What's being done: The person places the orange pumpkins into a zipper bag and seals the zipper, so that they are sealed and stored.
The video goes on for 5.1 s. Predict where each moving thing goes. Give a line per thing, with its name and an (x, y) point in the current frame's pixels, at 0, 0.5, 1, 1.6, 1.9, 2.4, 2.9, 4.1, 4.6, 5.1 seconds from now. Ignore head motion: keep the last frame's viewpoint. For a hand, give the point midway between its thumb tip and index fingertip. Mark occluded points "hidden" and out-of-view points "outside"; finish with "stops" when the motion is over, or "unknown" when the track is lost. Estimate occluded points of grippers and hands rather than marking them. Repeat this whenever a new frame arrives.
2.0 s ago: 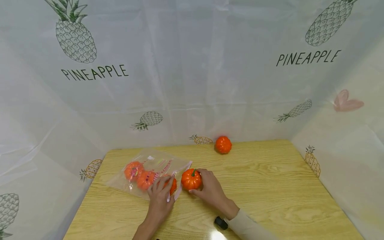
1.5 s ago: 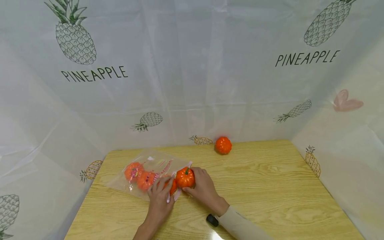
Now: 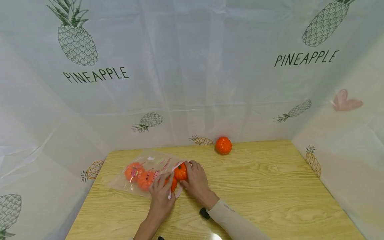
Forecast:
small orange pumpkin: (181, 171) (183, 172) (182, 172) (180, 170) (177, 169) (174, 167) stops
right hand: (183, 174) (188, 176) (188, 176) (185, 180) (183, 180) (187, 179) (213, 164) (226, 148) (226, 147) (226, 151)

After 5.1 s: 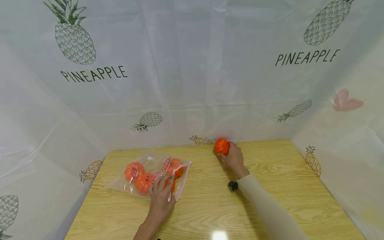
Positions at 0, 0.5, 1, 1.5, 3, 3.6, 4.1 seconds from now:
small orange pumpkin: (222, 147) (217, 160) (203, 174) (194, 180) (186, 174) stops
right hand: (226, 150) (220, 163) (206, 178) (197, 184) (188, 178) stops

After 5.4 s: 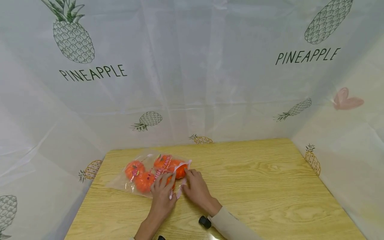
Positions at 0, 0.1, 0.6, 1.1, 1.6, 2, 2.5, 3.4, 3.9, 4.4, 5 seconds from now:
small orange pumpkin: (179, 169) (179, 169) (176, 167) stops
left hand: (175, 186) (174, 186) (174, 187) (175, 188) (176, 188) (177, 189) (177, 197) (170, 203) (169, 207) stops
right hand: (184, 179) (184, 180) (183, 178) (181, 179) (181, 181) (185, 185) (188, 189) (189, 194) (186, 196) (177, 205) (171, 209)

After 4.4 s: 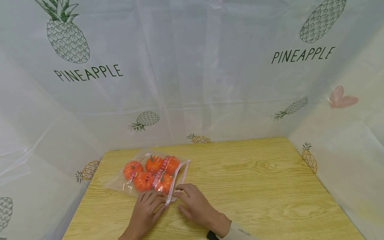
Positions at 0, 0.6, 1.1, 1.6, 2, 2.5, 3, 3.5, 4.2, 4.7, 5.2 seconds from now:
right hand: (175, 205) (168, 208) (167, 207) (166, 205) (166, 205) (170, 201) (171, 200) (171, 197) (174, 190) (175, 190) (177, 184)

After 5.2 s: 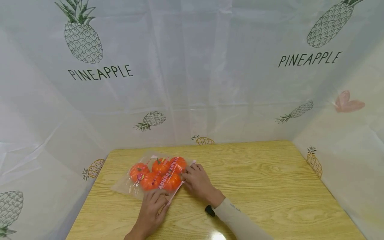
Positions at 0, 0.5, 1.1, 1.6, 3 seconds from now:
right hand: (182, 184) (185, 181) (185, 180) (189, 173) (195, 164)

